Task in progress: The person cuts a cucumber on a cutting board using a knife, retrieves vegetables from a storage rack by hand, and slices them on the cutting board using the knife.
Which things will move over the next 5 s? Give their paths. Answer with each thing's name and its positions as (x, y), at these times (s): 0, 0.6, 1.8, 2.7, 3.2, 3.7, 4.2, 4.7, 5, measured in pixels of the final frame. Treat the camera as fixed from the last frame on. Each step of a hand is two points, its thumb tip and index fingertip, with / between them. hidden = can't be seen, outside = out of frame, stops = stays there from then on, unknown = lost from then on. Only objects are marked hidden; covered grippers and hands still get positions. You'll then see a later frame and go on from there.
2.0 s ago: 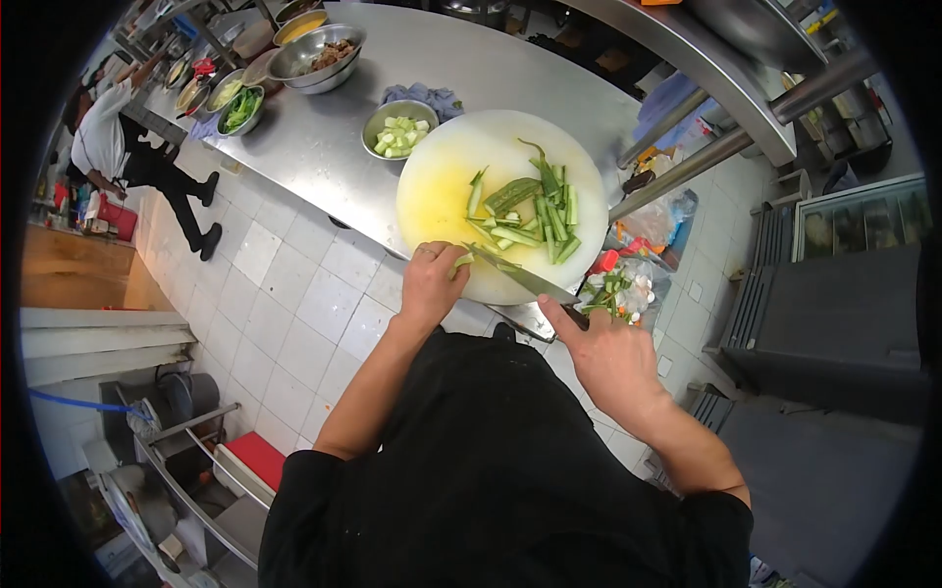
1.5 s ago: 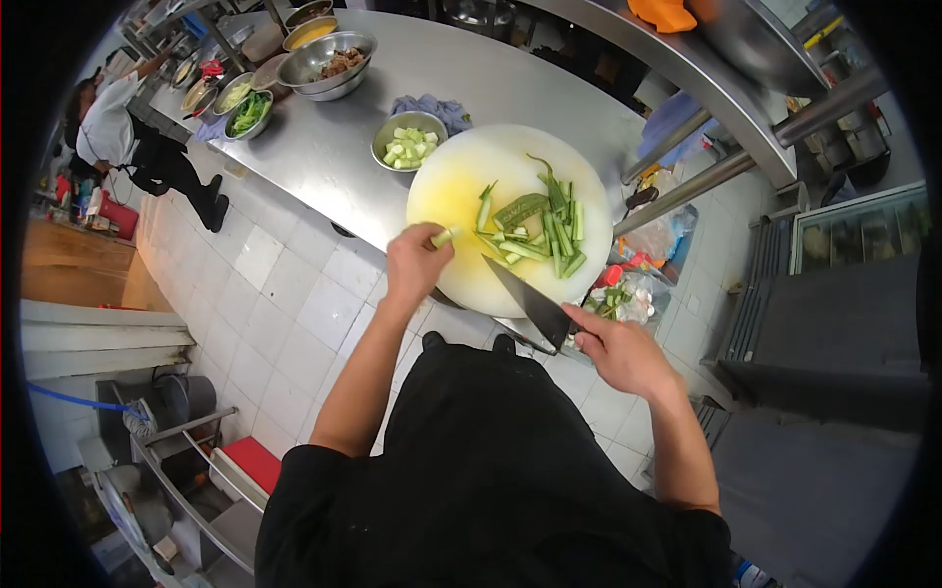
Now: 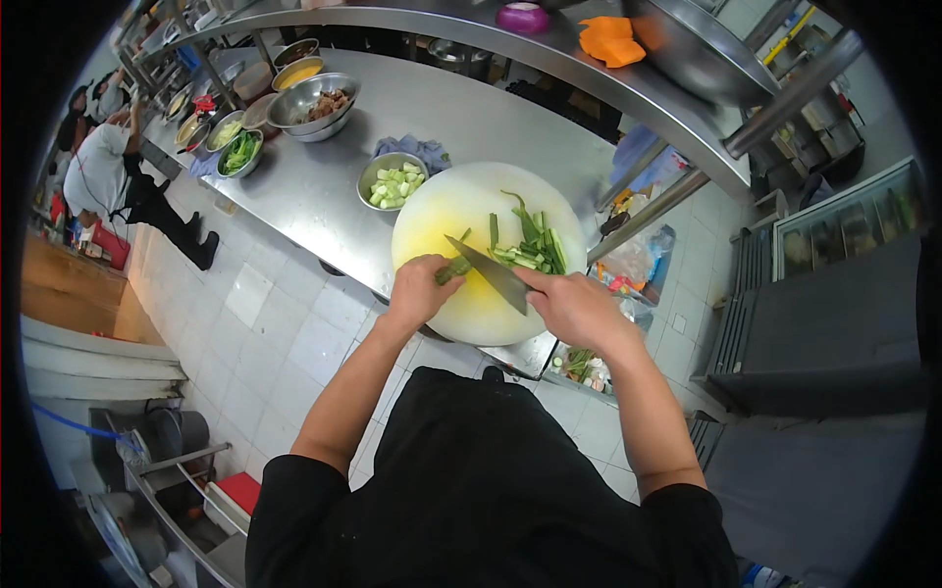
kitchen knife: (503, 281) (478, 264) (502, 296) (504, 299) (494, 302) (502, 300) (494, 306) stops
cucumber end piece: (452, 270) (440, 275) (451, 284) (448, 283) (446, 284) (447, 287) (444, 285) stops
left hand: (460, 284)/(451, 268) (443, 291)/(437, 259) (461, 287)/(451, 276) (455, 287)/(451, 273) (455, 288)/(450, 275) (448, 290)/(448, 278) (448, 291)/(447, 279) (440, 295)/(438, 281) (442, 294)/(441, 283)
right hand: (535, 298)/(522, 272) (505, 273)/(492, 250) (569, 341)/(532, 296) (567, 351)/(534, 301) (529, 336)/(512, 298) (557, 353)/(534, 304) (520, 339)/(507, 303) (554, 358)/(526, 312) (547, 357)/(516, 312)

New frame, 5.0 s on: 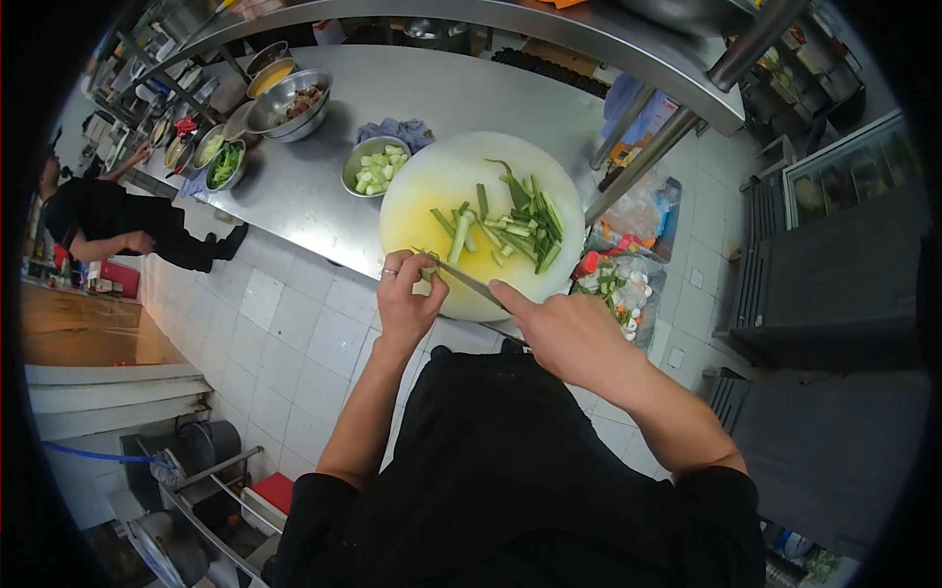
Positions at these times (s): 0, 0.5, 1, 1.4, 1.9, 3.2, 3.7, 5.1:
kitchen knife: (474, 284) (485, 275) (466, 288) (467, 287) (461, 288) (463, 294) (458, 302) (479, 293)
cucumber end piece: (428, 270) (419, 270) (417, 275) (416, 273) (410, 274) (406, 284) (405, 283) (425, 277)
left hand: (432, 274)/(427, 263) (422, 276)/(419, 267) (422, 276)/(418, 268) (416, 273)/(411, 263) (413, 272)/(407, 265) (410, 278)/(405, 273) (406, 285)/(399, 279) (421, 294)/(412, 285)
right hand: (542, 329)/(504, 284) (524, 307)/(505, 273) (532, 337)/(495, 291) (515, 312)/(490, 278) (540, 344)/(494, 297) (530, 336)/(491, 295) (532, 343)/(494, 300) (526, 328)/(506, 289)

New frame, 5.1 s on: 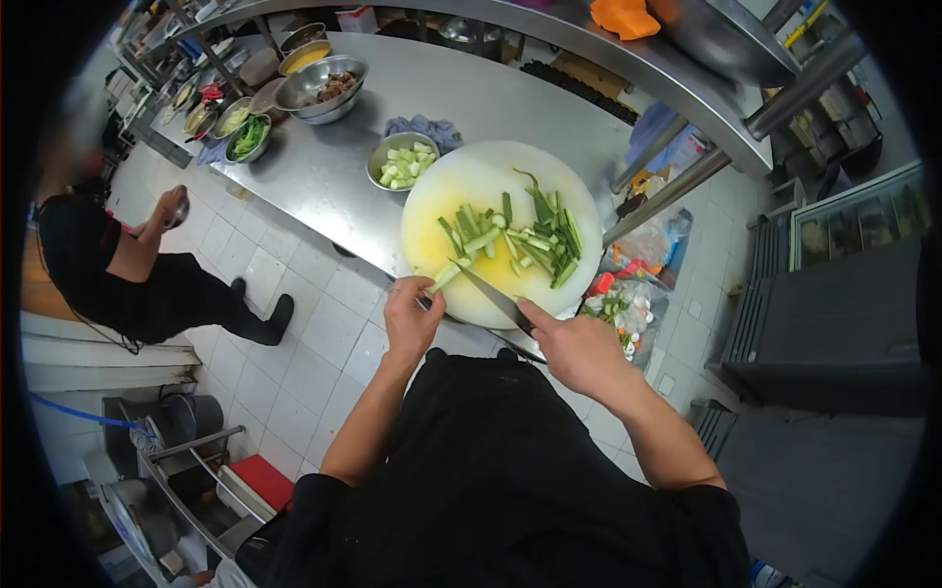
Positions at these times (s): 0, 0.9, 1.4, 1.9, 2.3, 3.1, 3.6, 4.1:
kitchen knife: (500, 300) (527, 307) (568, 313) (611, 267) (566, 251) (609, 342) (669, 352) (518, 330)
cucumber end piece: (443, 278) (453, 271) (410, 209) hidden hidden hidden hidden hidden
pile of green cucumber peels: (531, 237) (531, 237) (531, 237) (533, 235) (534, 237) (604, 265) (631, 307) (631, 307)
left hand: (437, 294)/(429, 284) (450, 273)/(438, 253) (423, 204)/(412, 200) (498, 229)/(456, 191) (564, 250)/(535, 194) (620, 303)/(629, 264) (662, 331)/(675, 303) (454, 314)/(436, 294)
right hand: (542, 339)/(527, 299) (571, 346)/(556, 308) (599, 362)/(597, 324) (624, 312)/(628, 280) (585, 278)/(587, 243) (605, 376)/(615, 340) (661, 390)/(676, 370) (566, 362)/(549, 332)

